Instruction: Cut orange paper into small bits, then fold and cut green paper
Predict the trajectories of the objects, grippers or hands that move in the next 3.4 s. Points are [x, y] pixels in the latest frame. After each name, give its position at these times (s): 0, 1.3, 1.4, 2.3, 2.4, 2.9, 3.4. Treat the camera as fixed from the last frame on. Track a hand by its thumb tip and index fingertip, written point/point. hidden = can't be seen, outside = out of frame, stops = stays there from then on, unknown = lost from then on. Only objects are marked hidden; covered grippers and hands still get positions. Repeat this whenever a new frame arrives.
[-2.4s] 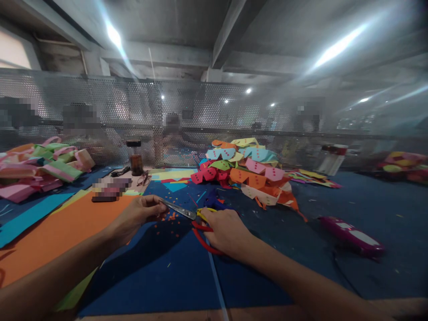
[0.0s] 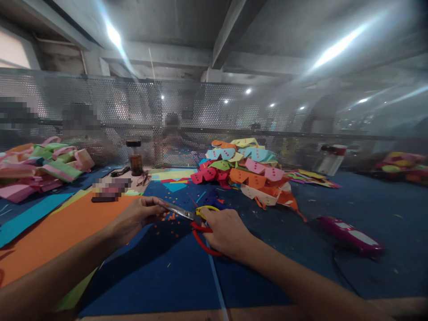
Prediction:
red and yellow handled scissors: [195, 218] [196, 215] [196, 215] [193, 223] [193, 226] [190, 229] [191, 221]
right hand: [204, 225]/[201, 219] [198, 223]/[203, 219] [199, 223]/[203, 219] [196, 230]/[203, 230] [196, 239]/[202, 238] [198, 242]/[199, 239] [199, 227]/[195, 220]

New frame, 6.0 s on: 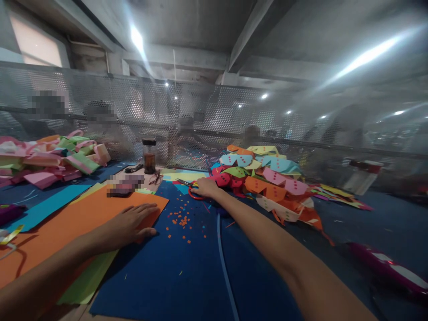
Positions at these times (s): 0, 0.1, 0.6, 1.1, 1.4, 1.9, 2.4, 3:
red and yellow handled scissors: hidden [193, 187] [203, 181] [235, 193] [244, 196] [243, 198] [242, 202] [221, 193]
orange paper piece: [151, 202] [151, 202] [151, 202] [145, 208] [141, 202] [174, 155] [188, 178] [192, 178]
left hand: [158, 229]/[161, 208] [156, 229]/[159, 208] [142, 241]/[149, 214] [135, 222]/[142, 212] [127, 208]/[133, 204] [167, 151]/[165, 158] [177, 169]/[174, 166] [147, 208]/[150, 190]

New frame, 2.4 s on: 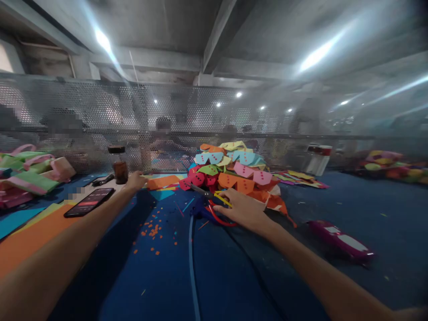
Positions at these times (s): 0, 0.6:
red and yellow handled scissors: [213, 198] [193, 192]
left hand: [150, 173]/[147, 171] [108, 223]/[115, 202]
right hand: [215, 205]/[218, 196] [194, 197]/[200, 192]

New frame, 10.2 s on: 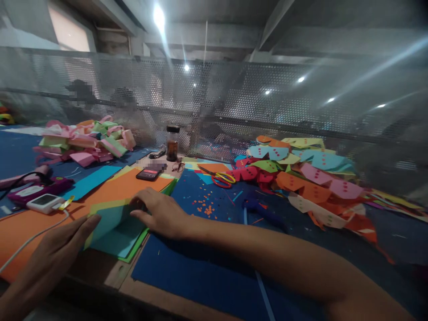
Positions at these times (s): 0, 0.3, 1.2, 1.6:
yellow-green paper sheet: [108, 211] [112, 223] [120, 238] [121, 242]
large orange paper sheet: [104, 194] [105, 197] [103, 206] [104, 209]
left hand: [99, 220]/[103, 222] [100, 219]/[104, 223] [108, 227]/[110, 230] [111, 234]/[116, 232]
right hand: [130, 214]/[131, 206] [131, 223]/[135, 215] [137, 227]/[142, 221] [136, 228]/[146, 225]

